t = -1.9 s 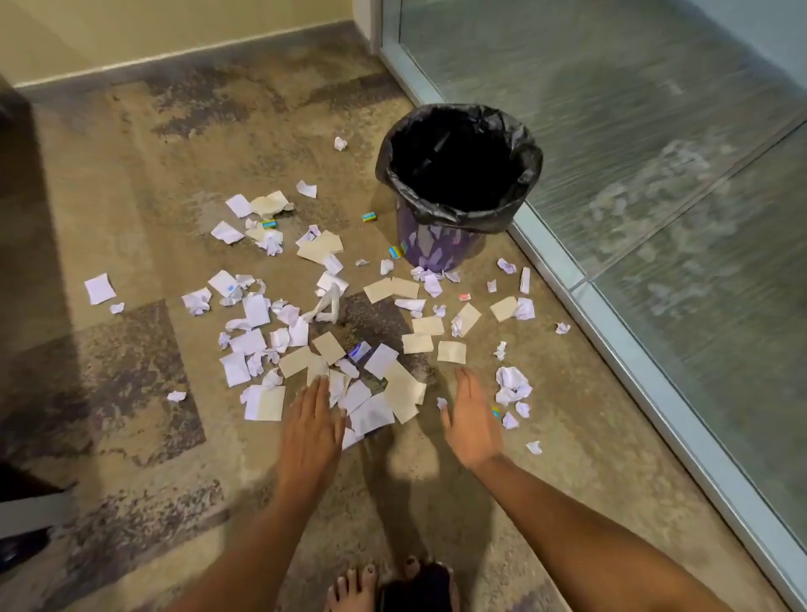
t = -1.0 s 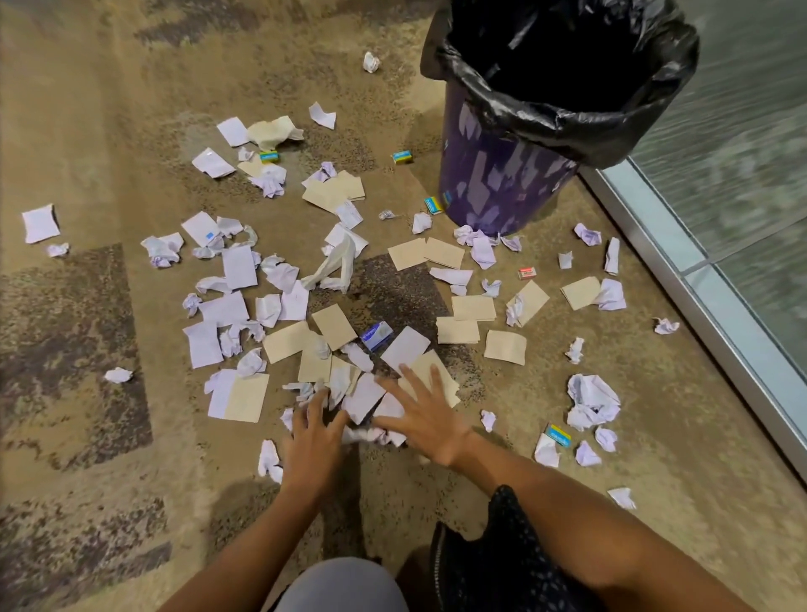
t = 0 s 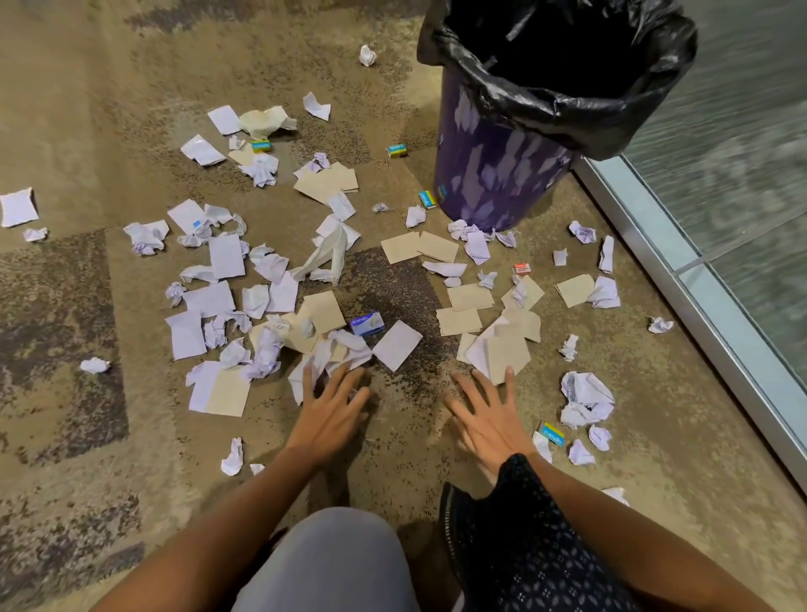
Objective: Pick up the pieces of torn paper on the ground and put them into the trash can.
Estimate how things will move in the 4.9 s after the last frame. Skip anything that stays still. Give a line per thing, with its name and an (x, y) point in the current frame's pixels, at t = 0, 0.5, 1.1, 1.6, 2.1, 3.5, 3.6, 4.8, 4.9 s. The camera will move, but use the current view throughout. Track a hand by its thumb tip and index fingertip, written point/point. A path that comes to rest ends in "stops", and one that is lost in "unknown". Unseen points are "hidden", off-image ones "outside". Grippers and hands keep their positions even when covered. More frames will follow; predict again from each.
bunch of white and tan paper scraps: (309, 343) (277, 337) (277, 330) (277, 320) (273, 313) (290, 252) (300, 229) hidden hidden
bunch of tan cards and white paper: (499, 350) (514, 346) (516, 340) (515, 338) (517, 333) (483, 287) (485, 264) (499, 66) (499, 66)
left hand: (358, 411)/(355, 394) (297, 385)/(329, 344) (311, 375)/(327, 342) (315, 382)/(328, 345) (299, 360)/(327, 329) (301, 280)/(278, 275) (318, 249)/(287, 254) (441, 75)/(448, 69) (390, 159)/(396, 158)
right hand: (460, 424)/(455, 401) (512, 416)/(481, 369) (502, 386)/(498, 384) (498, 375)/(495, 376) (480, 365)/(490, 363) (491, 289)/(490, 261) (497, 265)/(503, 237) (549, 116)/(543, 84) (507, 189)/(501, 161)

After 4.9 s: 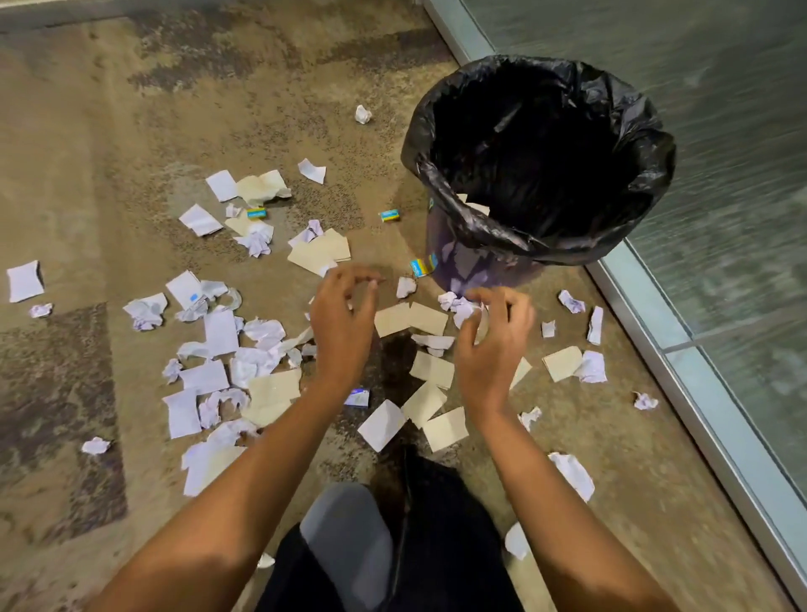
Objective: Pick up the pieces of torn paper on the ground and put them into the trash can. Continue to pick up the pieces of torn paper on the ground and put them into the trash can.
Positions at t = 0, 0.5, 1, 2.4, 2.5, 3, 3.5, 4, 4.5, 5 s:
bunch of white paper scraps: (258, 351) (258, 351) (258, 351) (246, 373) (243, 375) (263, 319) (445, 130) (505, 208) hidden hidden
bunch of tan cards and tissue: hidden hidden (341, 368) (313, 411) (315, 412) (357, 319) (529, 152) hidden hidden hidden
small blue and white packet: (357, 397) (357, 397) (337, 398) hidden hidden hidden hidden hidden hidden hidden
left hand: (370, 282)/(377, 278) (310, 406)/(259, 372) (326, 391)/(311, 351) (237, 383)/(243, 360) (228, 388)/(239, 368) (286, 335)/(284, 340) (459, 175)/(453, 175) (487, 188)/(476, 141) (268, 433)/(250, 416) (272, 521)/(254, 533)
right hand: (483, 314)/(476, 289) (408, 422)/(464, 387) (349, 400)/(372, 361) (338, 419)/(304, 411) (343, 417)/(310, 413) (378, 339)/(359, 316) (545, 201)/(536, 157) (550, 198)/(554, 149) (352, 407)/(346, 370) (354, 484)/(339, 457)

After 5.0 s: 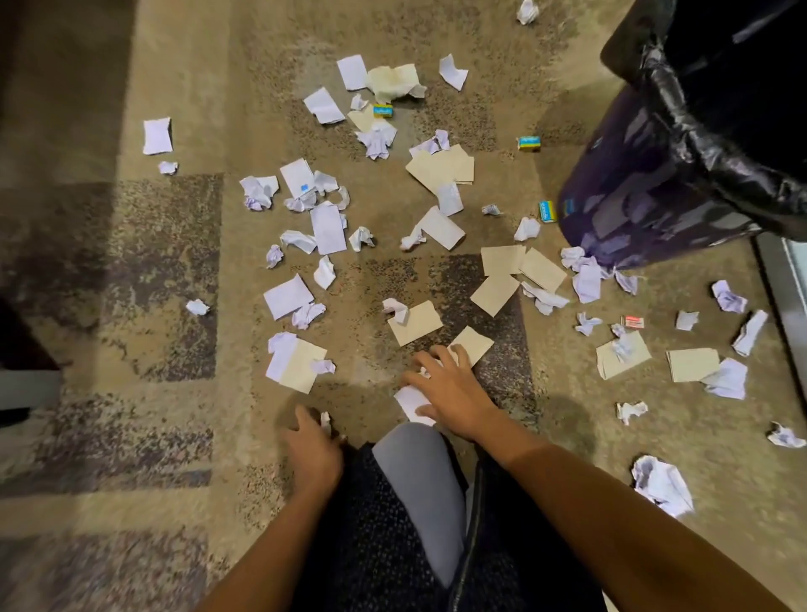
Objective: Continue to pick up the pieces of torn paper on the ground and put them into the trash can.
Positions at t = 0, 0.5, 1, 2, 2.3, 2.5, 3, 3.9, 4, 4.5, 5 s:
white and tan paper pieces: (296, 362) (300, 360) (319, 369) (334, 402) (357, 414) (360, 419) (355, 381) (751, 32) (753, 71) hidden hidden
stack of tan and white paper pieces: (420, 397) (460, 359) (427, 389) (408, 400) (408, 402) (425, 388) (496, 357) outside outside (702, 174) (702, 174)
left hand: (339, 425)/(321, 429) (297, 386)/(285, 345) (310, 381)/(310, 352) (354, 430)/(332, 386) (361, 434)/(354, 402) (358, 430)/(354, 410) (350, 386)/(349, 381) (761, 43)/(772, 17) (760, 78)/(764, 22) (566, 218)/(561, 183) (508, 315)/(532, 247)
right hand: (425, 416)/(415, 386) (461, 359)/(479, 322) (435, 392)/(434, 370) (414, 406)/(415, 367) (415, 400)/(416, 375) (437, 388)/(444, 373) (514, 357)/(524, 349) outside outside (708, 293)/(744, 269) (531, 296)/(591, 253)

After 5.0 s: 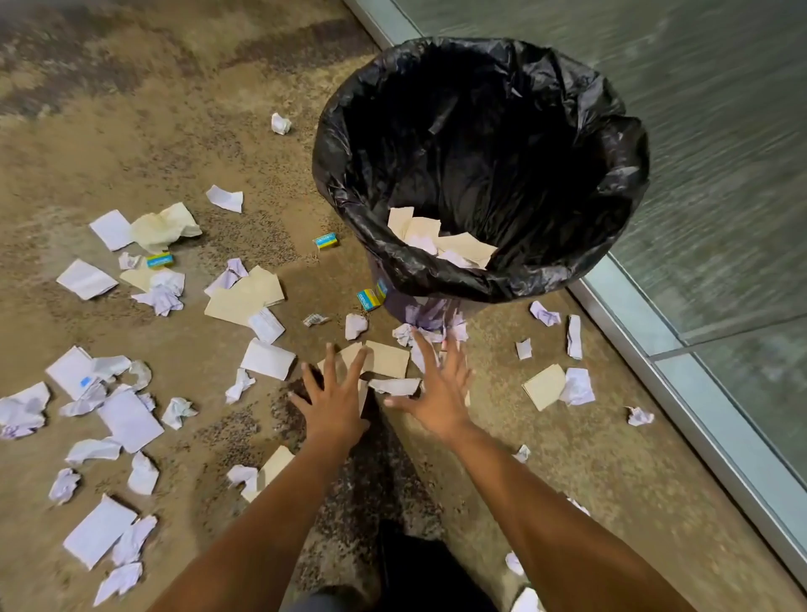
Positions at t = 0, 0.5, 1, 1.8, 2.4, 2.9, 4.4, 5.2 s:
tan paper cards: (353, 372) (364, 379) (369, 402) (430, 180) (422, 225) (422, 225) (422, 225) hidden
crumpled white paper strip: (395, 386) (387, 380) (474, 392) (522, 165) hidden hidden hidden hidden
tan cards with small red wrapper: hidden hidden (433, 386) (433, 386) (433, 386) (421, 381) (434, 353) (440, 246)
left hand: (369, 423)/(361, 346) (357, 417)/(365, 365) (359, 412)/(364, 370) (428, 168)/(434, 118) (355, 342)/(337, 319) (383, 347)/(366, 285) (377, 355)/(368, 342) (386, 260)/(370, 184)
right hand: (378, 398)/(416, 331) (395, 390)/(383, 361) (473, 388)/(467, 377) (522, 173)/(518, 140) (473, 353)/(477, 326) (440, 369)/(440, 361) (435, 396)/(439, 370) (506, 264)/(496, 226)

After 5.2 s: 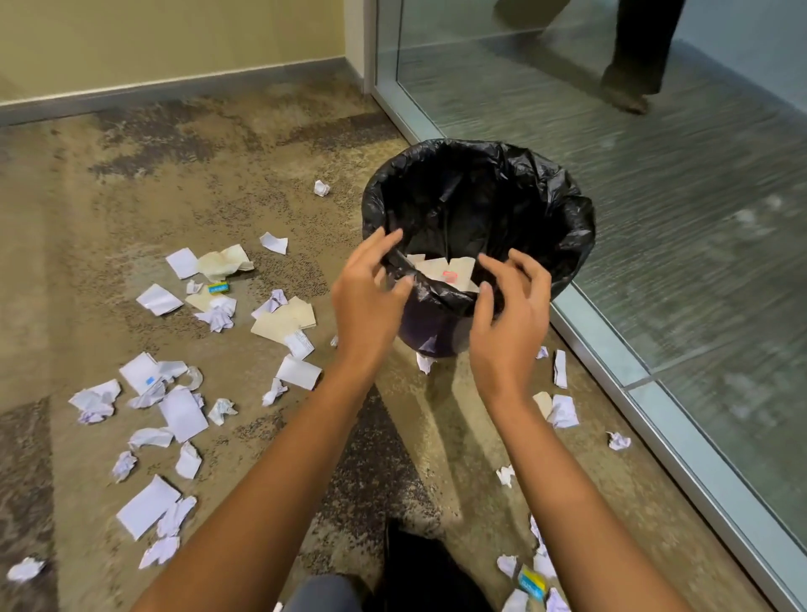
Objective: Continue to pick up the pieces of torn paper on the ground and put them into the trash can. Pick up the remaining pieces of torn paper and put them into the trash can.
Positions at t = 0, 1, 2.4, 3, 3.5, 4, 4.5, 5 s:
small crumpled white paper: hidden (259, 554) (283, 522) (431, 230) hidden hidden hidden hidden
tan card with crumpled white scrap: hidden (278, 476) (369, 448) (495, 235) hidden hidden hidden hidden
bunch of crumpled white paper: (541, 545) (541, 545) (541, 545) (541, 545) (541, 545) (541, 545) (541, 545) (544, 522)
left hand: (409, 280)/(401, 230) (273, 605)/(253, 578) (269, 524)/(280, 506) (419, 235)/(418, 221) (472, 350)/(486, 328) (496, 536)/(504, 485) (511, 593)/(530, 503) (504, 558)/(531, 524)
right hand: (490, 284)/(483, 259) (284, 532)/(235, 491) (371, 449)/(361, 442) (490, 238)/(495, 221) (566, 356)/(563, 328) outside/(621, 600) (501, 611)/(565, 576) (529, 557)/(540, 502)

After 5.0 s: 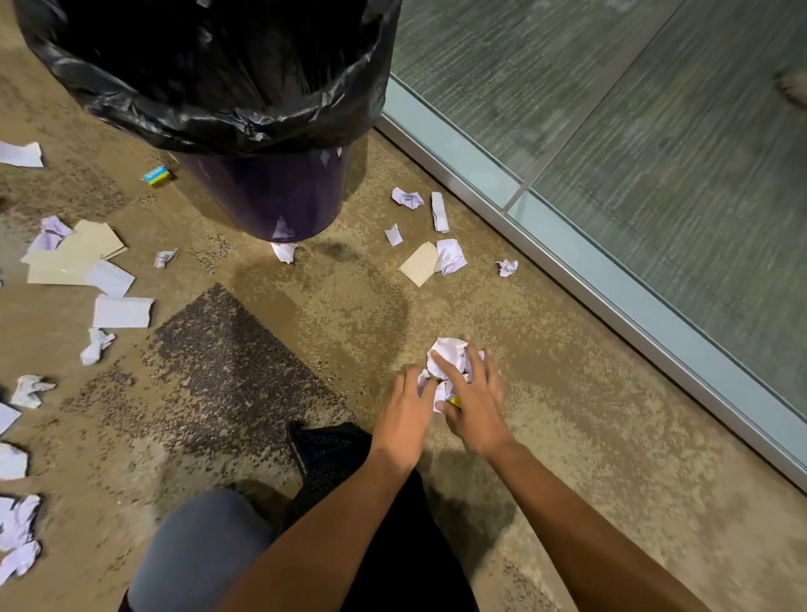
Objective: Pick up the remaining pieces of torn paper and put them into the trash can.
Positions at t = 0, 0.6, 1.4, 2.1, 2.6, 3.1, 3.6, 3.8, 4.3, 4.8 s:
bunch of crumpled white paper: (448, 366) (443, 374) outside hidden hidden hidden hidden hidden hidden hidden
pair of small crumpled white scraps: hidden hidden (432, 466) (432, 466) (445, 445) (429, 410) (452, 266) (459, 250) (390, 229) hidden
small crumpled white paper: (284, 251) (284, 251) (284, 251) (284, 251) (284, 251) (284, 251) (284, 251) (282, 253) (365, 255) hidden
tan card and white paper scrap: (432, 260) (432, 260) (432, 260) (432, 260) (432, 260) (432, 260) (432, 260) (432, 260) (391, 263) (414, 261)
left hand: (415, 412)/(433, 373) (427, 392)/(432, 380) (216, 35)/outside (249, 198)/(247, 144) (298, 359)/(312, 330) (273, 350)/(283, 327) (298, 288)/(284, 251) (317, 279)/(290, 243) (398, 288)/(380, 237) (417, 272)/(408, 225)
right hand: (441, 402)/(438, 350) (454, 394)/(438, 374) (249, 41)/outside (453, 358)/(449, 331) (420, 442)/(454, 428) (433, 403)/(426, 389) (464, 279)/(460, 264) (461, 261)/(475, 249) (411, 237)/(404, 228) (409, 230)/(398, 205)

